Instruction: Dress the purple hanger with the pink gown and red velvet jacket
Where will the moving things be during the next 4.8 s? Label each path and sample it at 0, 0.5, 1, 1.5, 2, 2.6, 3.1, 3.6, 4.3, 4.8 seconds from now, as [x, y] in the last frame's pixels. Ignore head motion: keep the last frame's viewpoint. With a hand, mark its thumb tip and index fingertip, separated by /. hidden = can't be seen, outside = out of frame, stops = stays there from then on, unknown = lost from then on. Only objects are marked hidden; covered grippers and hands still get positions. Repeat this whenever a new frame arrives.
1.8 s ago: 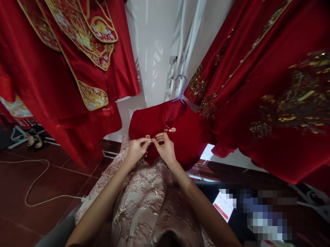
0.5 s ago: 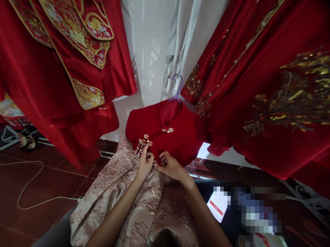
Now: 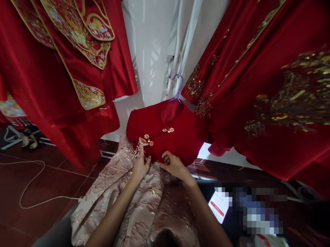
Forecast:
left hand: [151, 157]/[141, 145] [147, 155]/[141, 141] [146, 157]/[140, 144] [147, 155]/[145, 151] [147, 156]/[147, 154] [147, 157]/[147, 154] [146, 158]/[147, 156] [147, 160]/[147, 157] [149, 166]/[146, 155] [154, 164]/[152, 160]
right hand: [160, 164]/[163, 159] [160, 166]/[165, 162] [160, 164]/[160, 162] [158, 165]/[159, 162] [152, 158]/[152, 156] [149, 153]/[150, 153] [149, 155]/[150, 154] [149, 157]/[150, 154] [161, 163]/[159, 159] [160, 164]/[159, 159]

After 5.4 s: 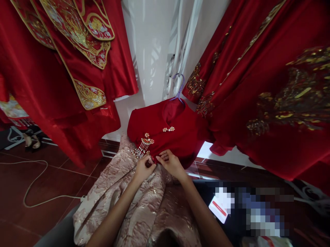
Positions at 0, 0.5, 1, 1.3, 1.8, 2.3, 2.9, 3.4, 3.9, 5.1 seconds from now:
left hand: [154, 165]/[153, 166] [153, 159]/[155, 153] [154, 160]/[153, 157] [153, 159]/[155, 158] [154, 157]/[154, 157] [151, 161]/[151, 157] [152, 161]/[151, 159] [154, 159]/[151, 159] [150, 141]/[153, 136] [160, 135]/[165, 129]
right hand: [157, 158]/[161, 155] [156, 160]/[156, 157] [157, 160]/[157, 157] [156, 161]/[156, 157] [155, 160]/[156, 159] [155, 159]/[157, 159] [154, 159]/[156, 158] [155, 158]/[156, 158] [164, 165]/[165, 164] [165, 166]/[167, 165]

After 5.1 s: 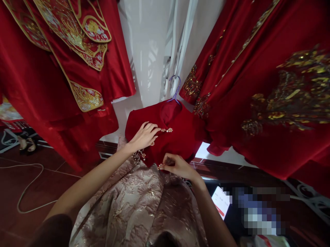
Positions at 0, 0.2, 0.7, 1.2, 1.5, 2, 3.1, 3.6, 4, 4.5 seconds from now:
left hand: [158, 136]/[162, 130] [161, 139]/[163, 134] [164, 133]/[166, 132] [162, 130]/[165, 129] [163, 130]/[165, 128] [166, 133]/[165, 130] [162, 129]/[160, 131] [170, 135]/[170, 133] [170, 132]/[169, 130] [169, 130]/[165, 132]

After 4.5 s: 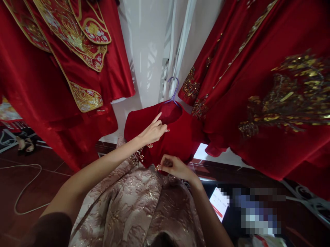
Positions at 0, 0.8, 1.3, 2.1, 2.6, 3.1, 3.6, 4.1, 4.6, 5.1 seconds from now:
red velvet jacket: [164, 137] [164, 138] [163, 137] [172, 128] [164, 119] [161, 123] [128, 146] stops
pink brocade gown: [140, 204] [140, 204] [140, 204] [140, 204] [140, 204] [140, 204] [139, 191] [144, 190] [144, 192] [149, 197]
purple hanger: [172, 100] [172, 100] [172, 100] [172, 100] [172, 100] [170, 108] stops
left hand: [167, 131]/[164, 133] [167, 131]/[166, 131] [166, 131]/[165, 131] [138, 121]/[142, 113] [131, 120]/[135, 111] [123, 118]/[124, 117] [130, 130]/[127, 117] [143, 112]/[140, 118] [144, 136]/[142, 141] [175, 143]/[172, 142]
right hand: [160, 168]/[162, 167] [159, 169]/[162, 168] [159, 169]/[162, 168] [154, 131]/[159, 122] [178, 127]/[191, 123] [181, 123]/[192, 130] [197, 125]/[197, 127] [202, 123]/[201, 124] [209, 133]/[208, 135] [200, 146]/[199, 147]

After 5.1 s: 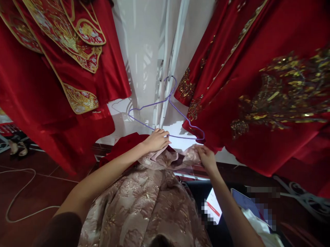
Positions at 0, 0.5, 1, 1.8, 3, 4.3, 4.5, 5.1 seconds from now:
red velvet jacket: [125, 146] [125, 146] [125, 146] [125, 146] [125, 146] [125, 146] [114, 161] [115, 161]
pink brocade gown: [144, 199] [143, 201] [142, 200] [143, 198] [142, 192] [139, 192] stops
left hand: [171, 144]/[168, 143] [162, 147]/[159, 146] [160, 145]/[157, 144] [178, 146]/[172, 147] [125, 119]/[120, 126] [128, 145]/[124, 132] [124, 150]/[123, 147] [122, 154]/[122, 144]
right hand: [196, 146]/[195, 147] [207, 143]/[205, 144] [214, 138]/[212, 139] [189, 117]/[189, 119] [192, 115]/[195, 120] [189, 117]/[192, 122] stops

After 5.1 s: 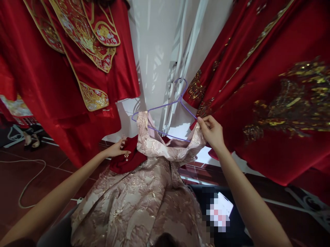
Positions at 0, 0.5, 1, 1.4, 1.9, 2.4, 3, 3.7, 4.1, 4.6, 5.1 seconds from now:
red velvet jacket: [127, 158] [129, 157] [126, 155] [132, 133] [136, 126] [156, 128] [158, 125] [169, 125] [173, 127] [173, 122] [174, 135]
pink brocade gown: [147, 190] [147, 190] [150, 188] [152, 187] [156, 192] [156, 196] stops
purple hanger: [173, 110] [173, 110] [175, 110] [178, 108] stops
left hand: [130, 152]/[129, 142] [131, 149]/[133, 140] [122, 144]/[123, 143] [131, 107]/[130, 111] [143, 101]/[141, 104] [161, 107]/[159, 108] [155, 112]/[154, 113] [157, 116]/[155, 116] [159, 121]/[156, 120] [155, 120]/[153, 119] [168, 139]/[169, 136]
right hand: [200, 119]/[201, 125] [199, 120]/[200, 125] [200, 119]/[202, 125] [203, 119]/[204, 126] [201, 120]/[204, 127] [189, 120]/[196, 127] [179, 128]/[181, 124] [220, 132]/[219, 124] [197, 118]/[196, 119] [184, 129]/[191, 122] [170, 135]/[172, 132]

